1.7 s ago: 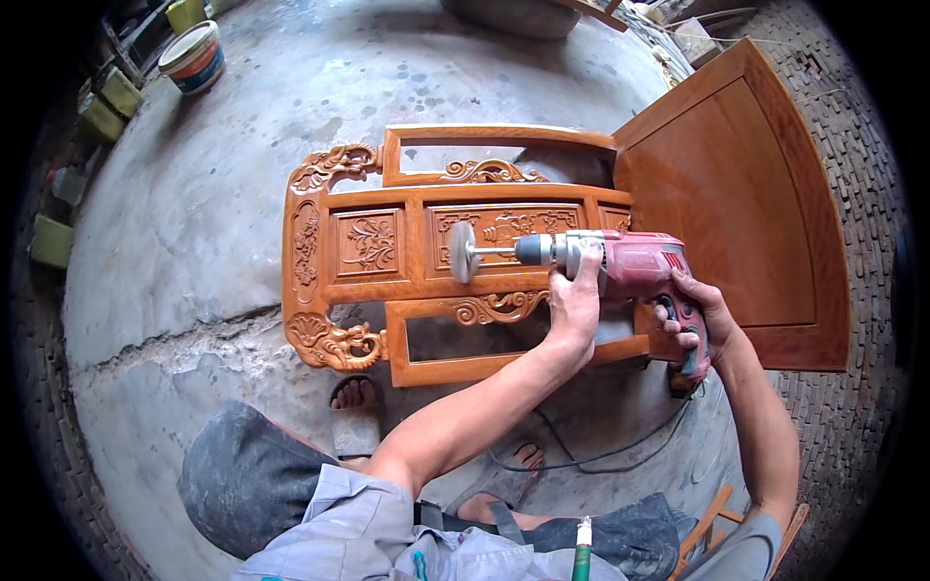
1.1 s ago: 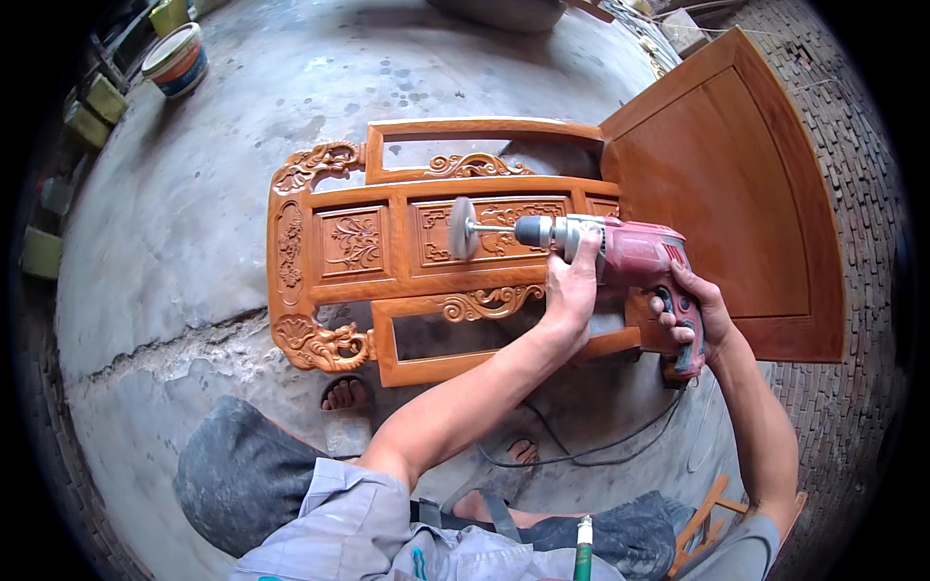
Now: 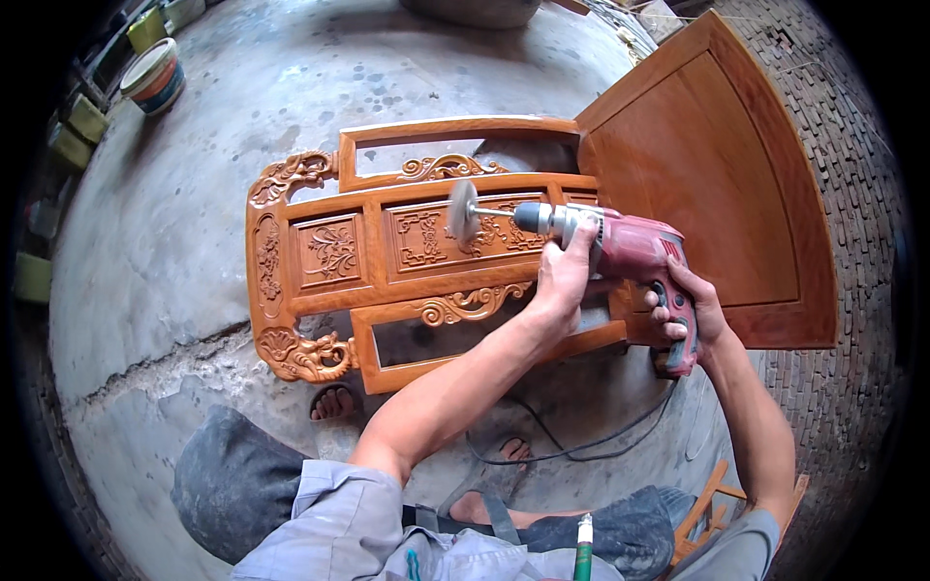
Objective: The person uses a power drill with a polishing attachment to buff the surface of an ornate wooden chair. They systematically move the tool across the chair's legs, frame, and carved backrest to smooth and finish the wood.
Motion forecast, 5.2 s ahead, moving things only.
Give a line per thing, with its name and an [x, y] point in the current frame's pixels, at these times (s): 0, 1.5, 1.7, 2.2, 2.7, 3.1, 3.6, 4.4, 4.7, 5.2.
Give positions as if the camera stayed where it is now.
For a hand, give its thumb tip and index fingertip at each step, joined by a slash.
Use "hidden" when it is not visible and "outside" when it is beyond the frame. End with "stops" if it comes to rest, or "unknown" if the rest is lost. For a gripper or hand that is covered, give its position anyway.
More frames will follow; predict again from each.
red power drill with buffing wheel: [616, 244] [626, 260] [636, 275] [639, 276] [650, 292] [648, 274] [652, 295] [659, 319] [645, 291] [654, 329]
left hand: [591, 217]/[600, 226] [604, 232]/[617, 240] [614, 250]/[623, 258] [616, 249]/[625, 253] [629, 264]/[638, 269] [627, 243]/[639, 253] [637, 261]/[640, 273] [644, 286]/[638, 298] [631, 257]/[634, 268] [643, 294]/[632, 303]
right hand: [676, 255]/[650, 279] [689, 277]/[661, 299] [696, 298]/[668, 318] [698, 298]/[670, 318] [707, 313]/[678, 333] [705, 300]/[673, 320] [704, 325]/[670, 341] [706, 355]/[672, 367] [694, 326]/[659, 340] [698, 365]/[663, 374]

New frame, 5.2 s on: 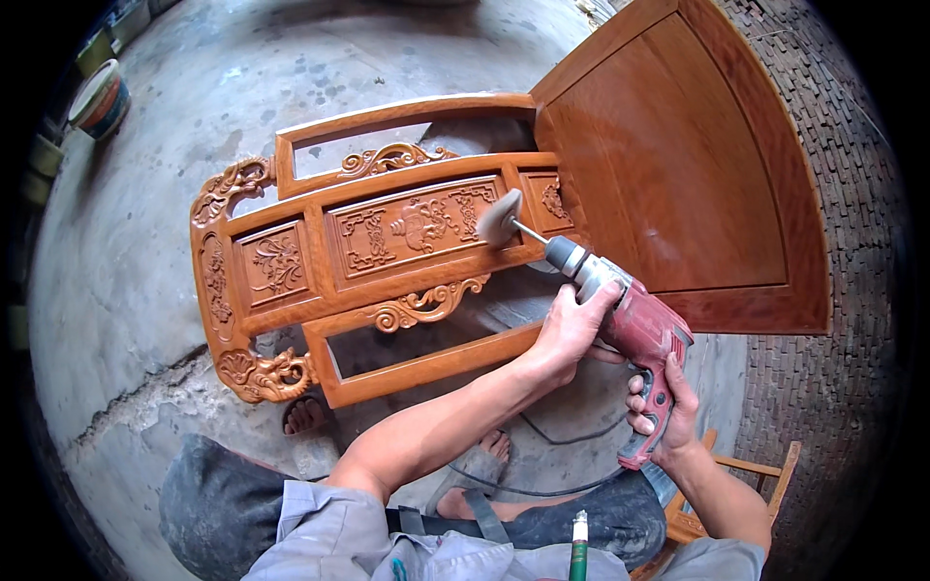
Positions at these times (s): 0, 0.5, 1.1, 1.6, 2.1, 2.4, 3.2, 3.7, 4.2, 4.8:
red power drill with buffing wheel: [628, 314] [592, 272] [588, 277] [597, 280] [602, 282] [594, 291] [583, 291] [593, 290] [592, 307] [599, 315]
left hand: [613, 278]/[602, 286] [587, 241]/[568, 254] [585, 242]/[562, 256] [584, 244]/[571, 253] [600, 247]/[591, 263] [596, 251]/[585, 264] [584, 256]/[569, 264] [590, 252]/[583, 261] [596, 266]/[588, 279] [602, 276]/[596, 287]
right hand: [678, 350]/[641, 361] [643, 317]/[604, 324] [633, 322]/[593, 326] [644, 328]/[604, 332] [637, 330]/[594, 330] [625, 339]/[582, 334] [607, 347]/[567, 338] [611, 345]/[575, 334] [608, 363]/[571, 351] [613, 371]/[578, 359]

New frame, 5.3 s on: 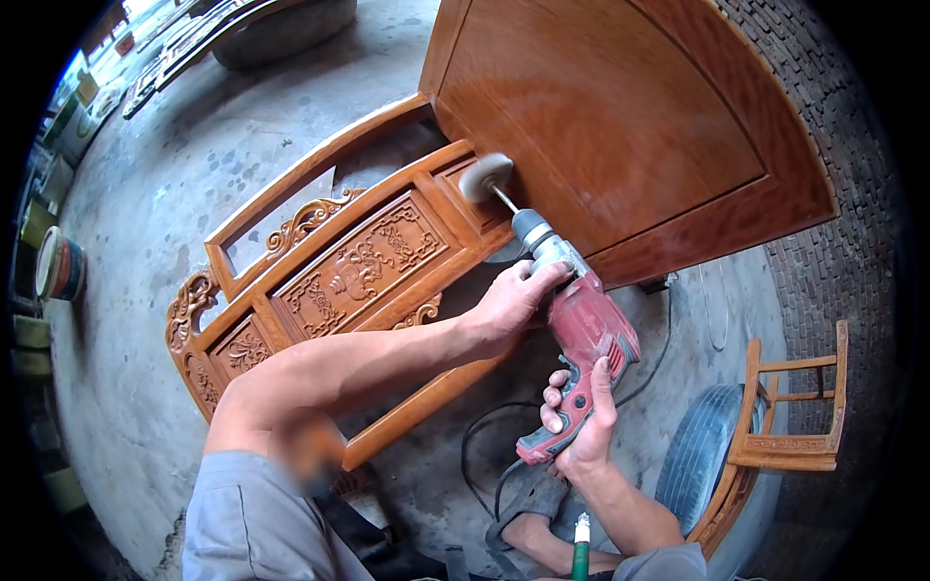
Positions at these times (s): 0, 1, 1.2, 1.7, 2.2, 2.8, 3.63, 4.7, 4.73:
red power drill with buffing wheel: [578, 305] [567, 288] [588, 326] [590, 331] [584, 346] [553, 375] [430, 294] [412, 203] [413, 200]
left hand: [562, 263]/[564, 274] [550, 248]/[551, 259] [573, 287]/[567, 294] [579, 295]/[569, 300] [574, 304]/[562, 307] [549, 340]/[552, 337] [412, 250]/[428, 254] [365, 185]/[403, 183] [367, 183]/[404, 181]
right hand: [612, 361]/[573, 358] [603, 345]/[562, 346] [622, 380]/[580, 380] [626, 385]/[583, 386] [627, 397]/[579, 400] [596, 434]/[544, 447] [467, 355]/[442, 350] [489, 180]/[466, 223] [492, 178]/[468, 220]

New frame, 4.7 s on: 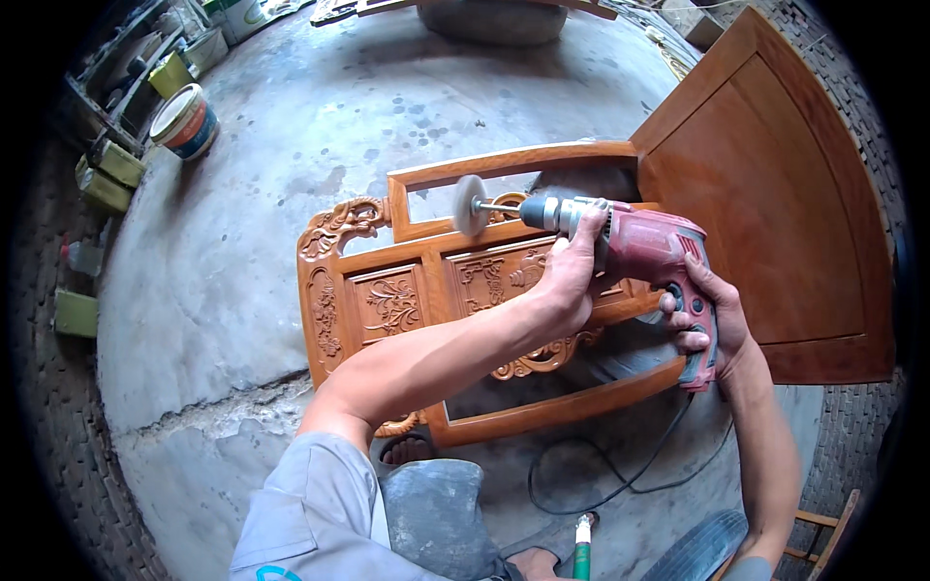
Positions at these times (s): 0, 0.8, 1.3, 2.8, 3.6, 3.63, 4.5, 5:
red power drill with buffing wheel: [626, 240] [689, 280] [643, 387] [655, 395] [566, 317] [565, 323] [588, 349] [599, 350]
left hand: [598, 206]/[617, 219] [680, 243]/[686, 260] [615, 371]/[611, 361] [643, 370]/[645, 368] [558, 285]/[556, 283] [557, 289]/[555, 286] [595, 315]/[584, 311] [596, 314]/[588, 310]
right hand: [694, 254]/[662, 279] [735, 332]/[701, 338] [700, 409]/[663, 411] [694, 434]/[659, 439] [598, 378]/[556, 370] [598, 382]/[556, 374] [607, 412]/[564, 408] [615, 412]/[572, 405]

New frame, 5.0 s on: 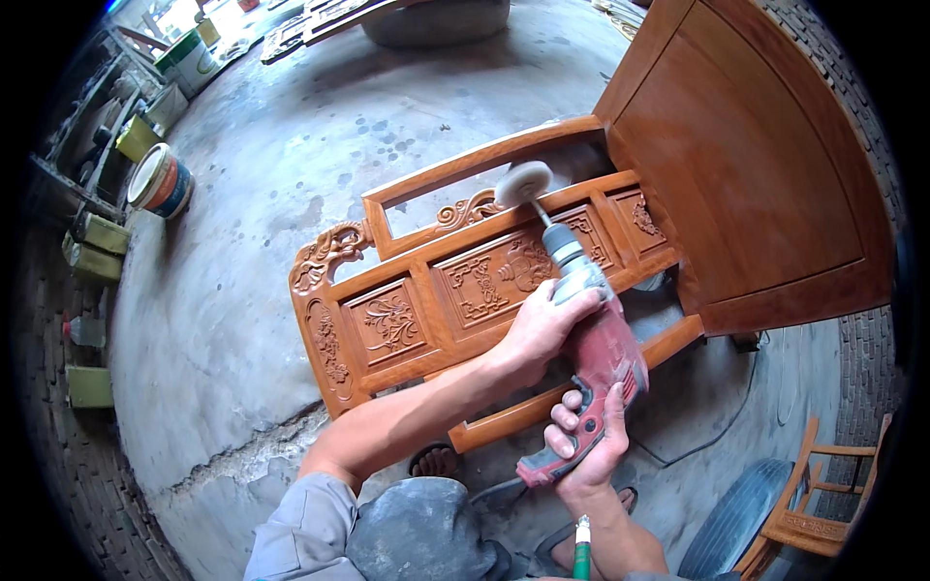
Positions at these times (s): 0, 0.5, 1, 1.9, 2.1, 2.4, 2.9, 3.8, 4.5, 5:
red power drill with buffing wheel: [599, 328] [551, 332] [500, 355] [496, 325] [451, 332] [390, 322] [391, 349] [377, 341] [356, 362] [372, 373]
left hand: [588, 293]/[582, 291] [538, 300]/[540, 291] [471, 317]/[505, 316] [472, 282]/[501, 285] [420, 292]/[457, 290] [355, 288]/[408, 293] [353, 311]/[400, 312] [335, 312]/[379, 302] [315, 337]/[361, 322] [331, 345]/[374, 333]
right hand: [627, 387]/[582, 388] [590, 388]/[552, 387] [553, 426]/[540, 366] [551, 408]/[528, 329] [515, 405]/[484, 333] [461, 388]/[412, 323] [463, 421]/[412, 355] [446, 382]/[390, 338] [433, 407]/[373, 365] [447, 420]/[386, 379]

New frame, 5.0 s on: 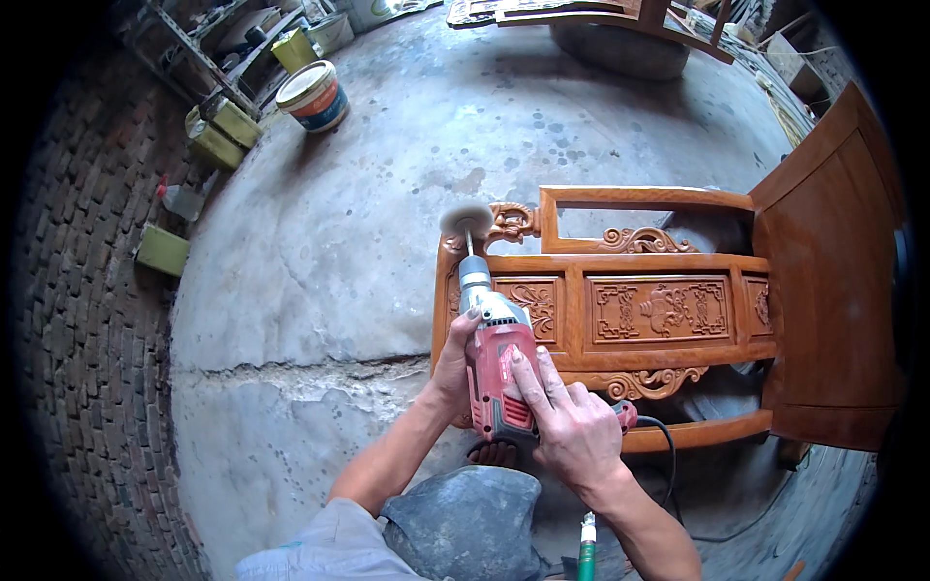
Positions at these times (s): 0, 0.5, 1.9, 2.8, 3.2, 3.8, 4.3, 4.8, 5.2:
red power drill with buffing wheel: [500, 349] [499, 362] [522, 416] [516, 484] [515, 513] [525, 532] [555, 553] [557, 532] [568, 528]
left hand: [474, 308]/[510, 314] [471, 320]/[507, 320] [492, 380]/[520, 373] [491, 456]/[519, 441] [492, 485]/[511, 459] [497, 515]/[521, 480] [530, 555]/[559, 508] [534, 526]/[556, 484] [547, 525]/[567, 483]
right hand: [545, 418]/[518, 359] [544, 422]/[520, 367] [586, 468]/[545, 419] [579, 524]/[542, 491] [567, 550]/[533, 519] [578, 571]/[542, 539] outside/[576, 560] [602, 575]/[581, 539] [606, 572]/[593, 535]

